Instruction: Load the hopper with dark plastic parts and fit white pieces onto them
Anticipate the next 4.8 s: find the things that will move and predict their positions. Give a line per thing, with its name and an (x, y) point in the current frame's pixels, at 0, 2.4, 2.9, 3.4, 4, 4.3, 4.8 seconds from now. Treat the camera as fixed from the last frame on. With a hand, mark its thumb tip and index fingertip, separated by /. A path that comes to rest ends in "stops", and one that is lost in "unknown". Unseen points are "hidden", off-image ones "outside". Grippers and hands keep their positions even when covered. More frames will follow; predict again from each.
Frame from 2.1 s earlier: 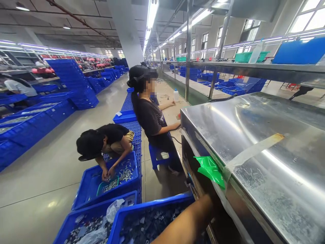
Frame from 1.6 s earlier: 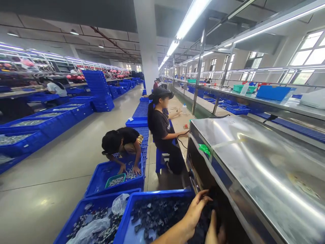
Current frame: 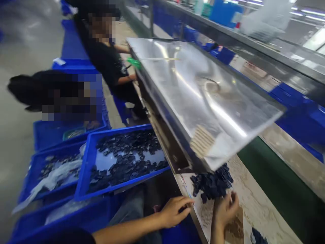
right hand: (223, 193)/(227, 188) (169, 99)/(177, 98) (150, 144)/(158, 145) (134, 147)/(141, 148) (154, 133)/(159, 133) (144, 132)/(148, 132) (133, 131)/(138, 130)

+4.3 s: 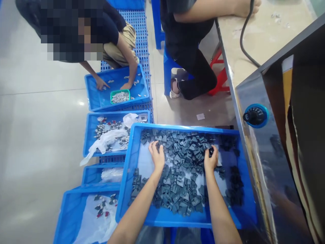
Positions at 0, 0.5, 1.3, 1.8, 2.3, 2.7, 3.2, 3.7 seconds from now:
handful of dark plastic parts: hidden (181, 152) (172, 172) hidden outside outside hidden hidden
handful of dark plastic parts: hidden hidden hidden hidden hidden hidden (176, 182) (178, 171)
right hand: (207, 149)/(210, 146) (193, 147)/(196, 140) (177, 175)/(171, 170) unknown

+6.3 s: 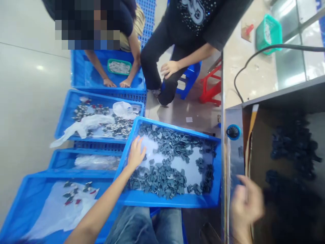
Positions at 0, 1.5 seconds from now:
left hand: (145, 146)/(143, 138) (171, 141)/(164, 131)

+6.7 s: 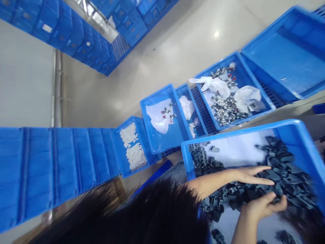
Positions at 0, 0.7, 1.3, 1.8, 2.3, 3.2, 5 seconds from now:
handful of dark plastic parts: (269, 190) (295, 239) hidden hidden hidden hidden hidden
left hand: (273, 185)/(270, 169) (291, 218)/(294, 208) unknown
right hand: (269, 194)/(284, 192) outside/(306, 242) unknown

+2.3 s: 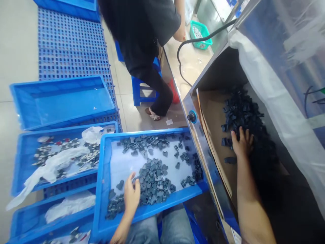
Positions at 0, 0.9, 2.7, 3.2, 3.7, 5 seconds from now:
left hand: (137, 178)/(136, 172) (212, 226)/(201, 217) (119, 215)/(113, 206) (121, 223)/(113, 214) outside outside
right hand: (231, 132)/(238, 128) outside unknown

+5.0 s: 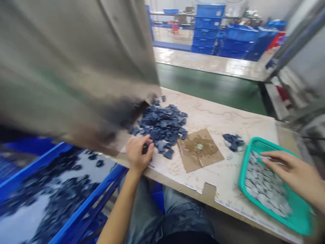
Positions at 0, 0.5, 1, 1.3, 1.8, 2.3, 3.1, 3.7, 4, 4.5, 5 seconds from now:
dark plastic clip: hidden (164, 143) (159, 141) (150, 137) (160, 143) (180, 145) (176, 145) (174, 144) (209, 101) (213, 103) (213, 103)
small white plastic piece: hidden (245, 140) (193, 141) (189, 138) (184, 131) (188, 147) (184, 147) (180, 146) (212, 100) (214, 105) (214, 105)
dark plastic clip: hidden hidden hidden hidden hidden hidden hidden hidden hidden (150, 154) (143, 161)
left hand: (153, 144)/(152, 136) (162, 146)/(163, 138) (159, 144)/(162, 141) (156, 144)/(155, 133) (164, 136)/(166, 134) (182, 140)/(185, 139) (179, 140)/(183, 139) (181, 140)/(188, 138) (163, 154)/(161, 146) (149, 157)/(148, 153) (141, 158)/(134, 153)
right hand: (263, 160)/(259, 159) (246, 147)/(243, 147) (200, 144)/(201, 147) (198, 141)/(201, 144) (197, 140)/(195, 139) (193, 153)/(191, 153) (189, 153)/(187, 155) (190, 153)/(188, 153) (220, 104)/(221, 105) (256, 113)/(258, 114) (253, 154)/(254, 153)

